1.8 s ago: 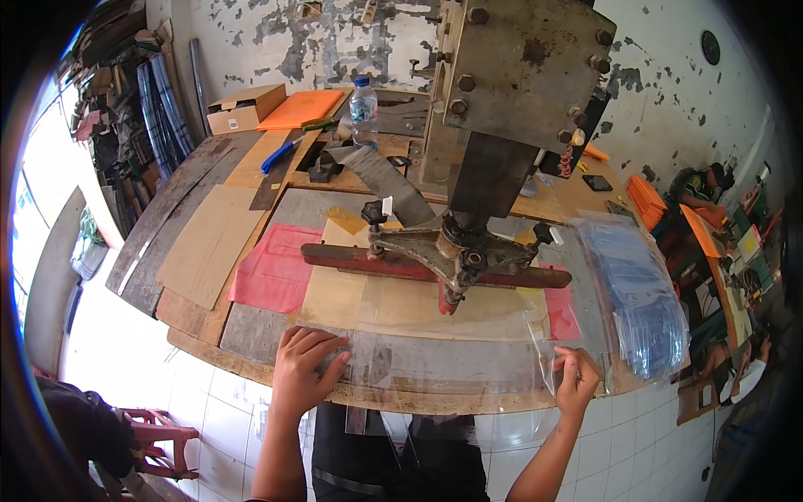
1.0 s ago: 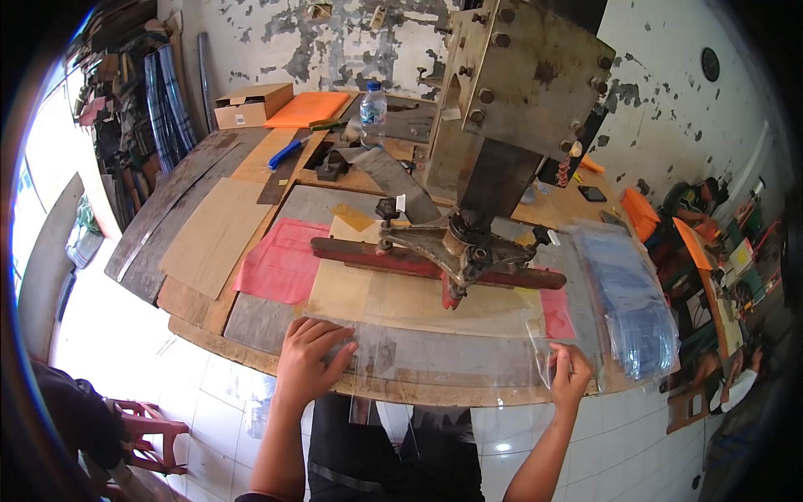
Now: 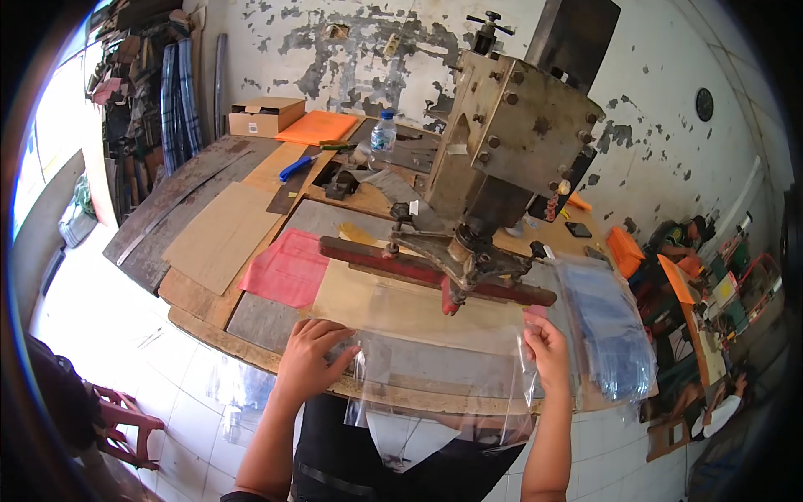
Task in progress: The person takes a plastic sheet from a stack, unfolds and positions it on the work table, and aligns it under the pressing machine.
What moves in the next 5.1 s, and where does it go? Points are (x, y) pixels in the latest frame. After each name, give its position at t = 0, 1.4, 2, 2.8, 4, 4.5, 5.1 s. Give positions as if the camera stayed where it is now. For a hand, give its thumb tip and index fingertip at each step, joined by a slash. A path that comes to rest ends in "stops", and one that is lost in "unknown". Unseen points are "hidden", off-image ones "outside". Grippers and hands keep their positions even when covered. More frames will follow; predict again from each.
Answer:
clear plastic sheet: (442, 379) (434, 353) (430, 358) (426, 357) (426, 358) (428, 359) (428, 374)
left hand: (356, 351)/(349, 334) (342, 320)/(346, 320) (341, 329)/(344, 325) (342, 328)/(345, 326) (342, 330)/(345, 327) (344, 329)/(346, 320) (348, 344)/(346, 341)
right hand: (525, 333)/(523, 320) (518, 361)/(525, 349) (516, 358)/(521, 346) unknown

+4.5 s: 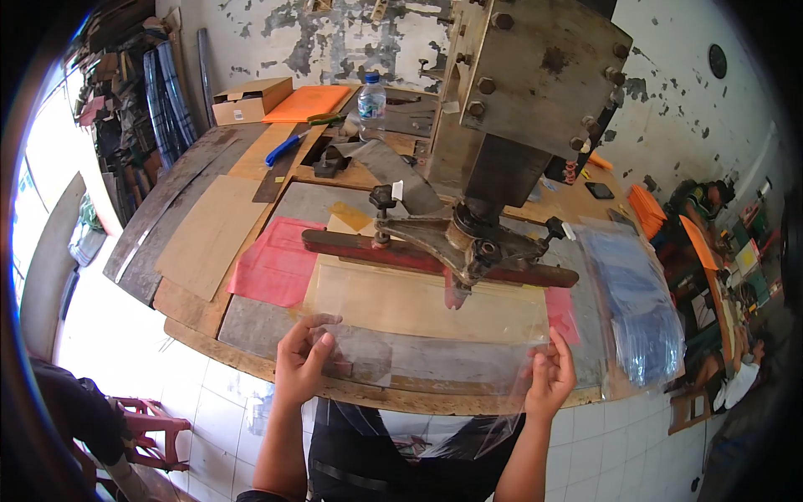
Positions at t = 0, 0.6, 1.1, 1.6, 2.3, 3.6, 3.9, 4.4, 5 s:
clear plastic sheet: (429, 364) (428, 384) (440, 393) (451, 397) (453, 401) (443, 393) (441, 393) (434, 399) (441, 399)
left hand: (329, 335)/(333, 323) (332, 355)/(333, 349) (340, 366)/(341, 366) (354, 379)/(364, 378) (349, 348)/(360, 353) (336, 327)/(344, 319) (335, 328)/(341, 315) (349, 343)/(351, 317) (358, 352)/(353, 340)
right hand: (538, 352)/(549, 332) (531, 374)/(524, 344) (543, 382)/(535, 374) (559, 366)/(551, 359) (568, 359)/(561, 356) (548, 350)/(551, 345) (537, 353)/(543, 344) (528, 346)/(527, 346) (532, 348)/(531, 348)

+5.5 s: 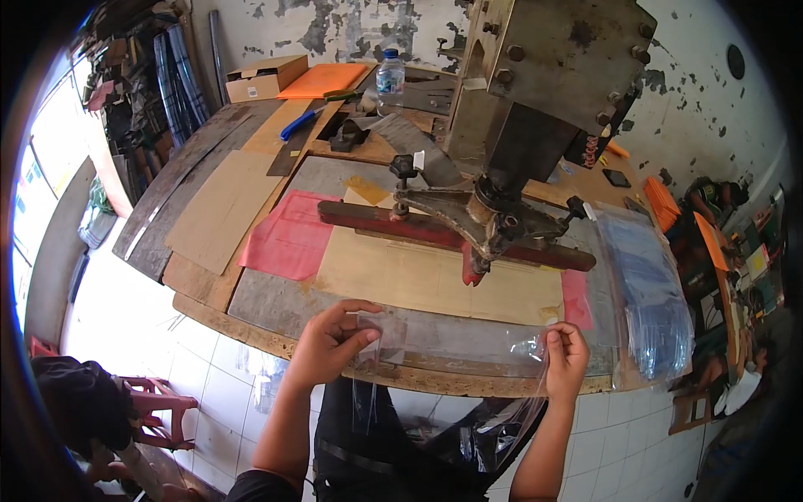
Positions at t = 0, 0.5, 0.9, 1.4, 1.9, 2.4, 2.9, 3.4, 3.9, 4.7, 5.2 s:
left hand: (375, 332)/(375, 308) (372, 336)/(375, 318) (367, 329)/(379, 320) (361, 331)/(373, 314) (375, 335)/(376, 305) (374, 337)/(375, 302) (374, 337)/(366, 291) (373, 337)/(369, 295) (370, 336)/(376, 301) (370, 334)/(370, 290) (369, 332)/(364, 284)
right hand: (552, 330)/(549, 330) (549, 332)/(549, 328) (543, 336)/(545, 328) (543, 336)/(536, 342) (539, 337)/(537, 341) (539, 336)/(537, 337) (540, 336)/(538, 338) (540, 337)/(538, 338) (540, 336)/(538, 338) (543, 335)/(539, 337) (540, 340)/(540, 332)

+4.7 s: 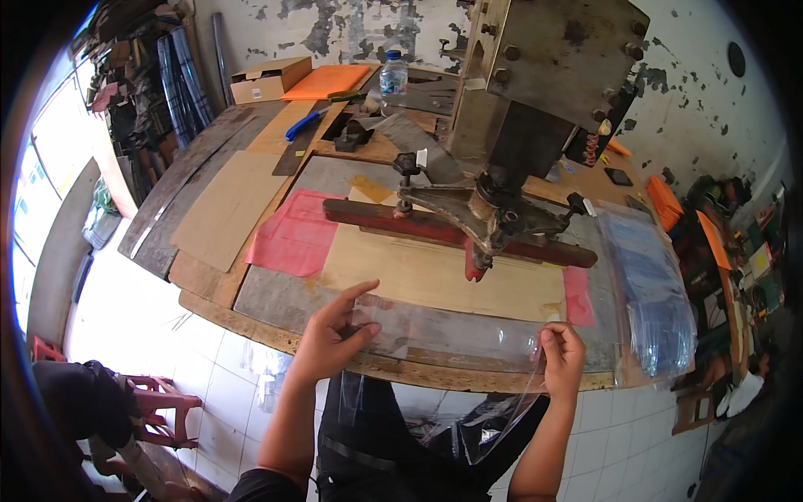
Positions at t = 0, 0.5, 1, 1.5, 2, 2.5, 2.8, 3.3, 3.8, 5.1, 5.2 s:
clear plastic sheet: (448, 373) (446, 370) (446, 366) (443, 359) stops
left hand: (374, 329)/(374, 285) (373, 327)/(369, 279) (367, 316)/(356, 269) (358, 308)/(339, 263) (358, 309)/(337, 263) (356, 310)/(341, 267) stops
right hand: (545, 330)/(541, 333) (542, 335)/(541, 327) (527, 350)/(536, 325) (534, 343)/(542, 319) (550, 333)/(561, 303) (541, 337)/(548, 312) (534, 341)/(542, 313) (532, 341)/(541, 314) (532, 341)/(539, 315) stops

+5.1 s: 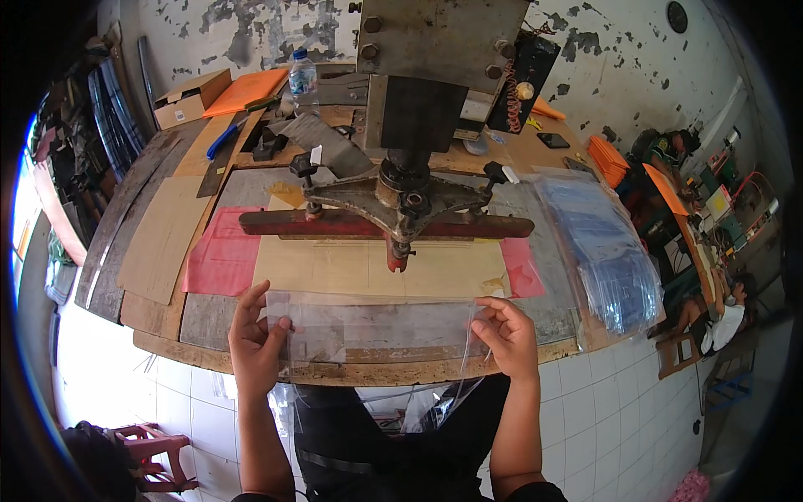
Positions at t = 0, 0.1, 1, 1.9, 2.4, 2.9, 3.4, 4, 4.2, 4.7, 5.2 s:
clear plastic sheet: (380, 355) (380, 355) (380, 355) (377, 359) (376, 360) (429, 401) (638, 363) (537, 481) (482, 495) (365, 471) (388, 456)
left hand: (284, 322)/(265, 283) (284, 321)/(265, 283) (283, 323)/(266, 284) (289, 326)/(271, 285) (287, 323)/(275, 285) (310, 426)/(343, 365) (462, 467)/(484, 419) (395, 393)/(451, 400) (384, 420)/(397, 460) (345, 442)/(363, 467) (423, 451)/(433, 443)
right hand: (475, 323)/(475, 302) (475, 323)/(475, 301) (475, 324)/(475, 302) (481, 316)/(484, 297) (480, 317)/(484, 297) (569, 355)/(566, 341) (731, 372)/(734, 393) (699, 476)/(697, 477) (686, 481)/(679, 484) (559, 421)/(563, 406) (416, 460)/(421, 409)

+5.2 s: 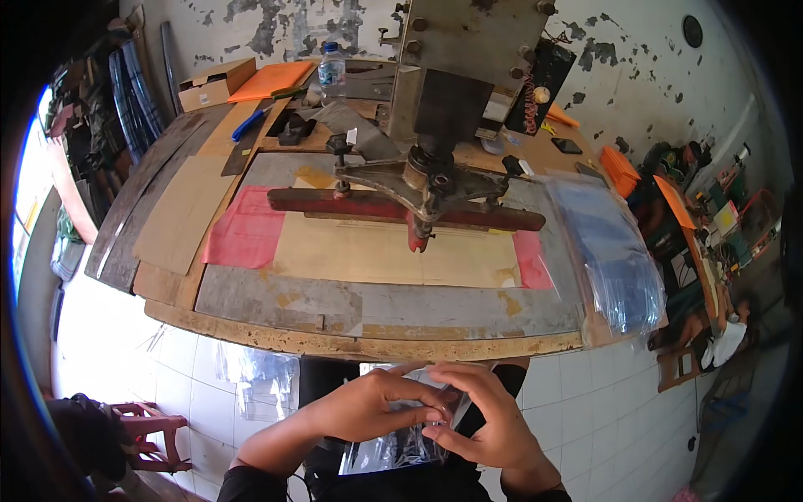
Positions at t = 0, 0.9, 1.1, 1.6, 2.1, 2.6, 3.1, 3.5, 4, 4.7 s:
clear plastic sheet: (401, 424) (405, 418) (404, 418) (402, 416) (405, 413) (468, 382) (456, 370) (426, 356) (413, 343) (403, 342)
left hand: (436, 420)/(445, 414) (433, 395)/(440, 383) (435, 394)/(440, 381) (435, 394)/(449, 375) (436, 390)/(439, 370) (370, 353)/(361, 309) (388, 320)/(385, 297) (350, 302)/(351, 274) (332, 292)/(341, 294) (333, 296)/(326, 263)
right hand: (428, 429)/(437, 375) (448, 388)/(453, 376) (450, 387)/(455, 373) (452, 384)/(455, 366) (458, 381)/(460, 370) (591, 335)/(591, 331) (584, 313)/(583, 310) (524, 296)/(528, 287) (501, 296)/(501, 292) (496, 306)/(494, 299)

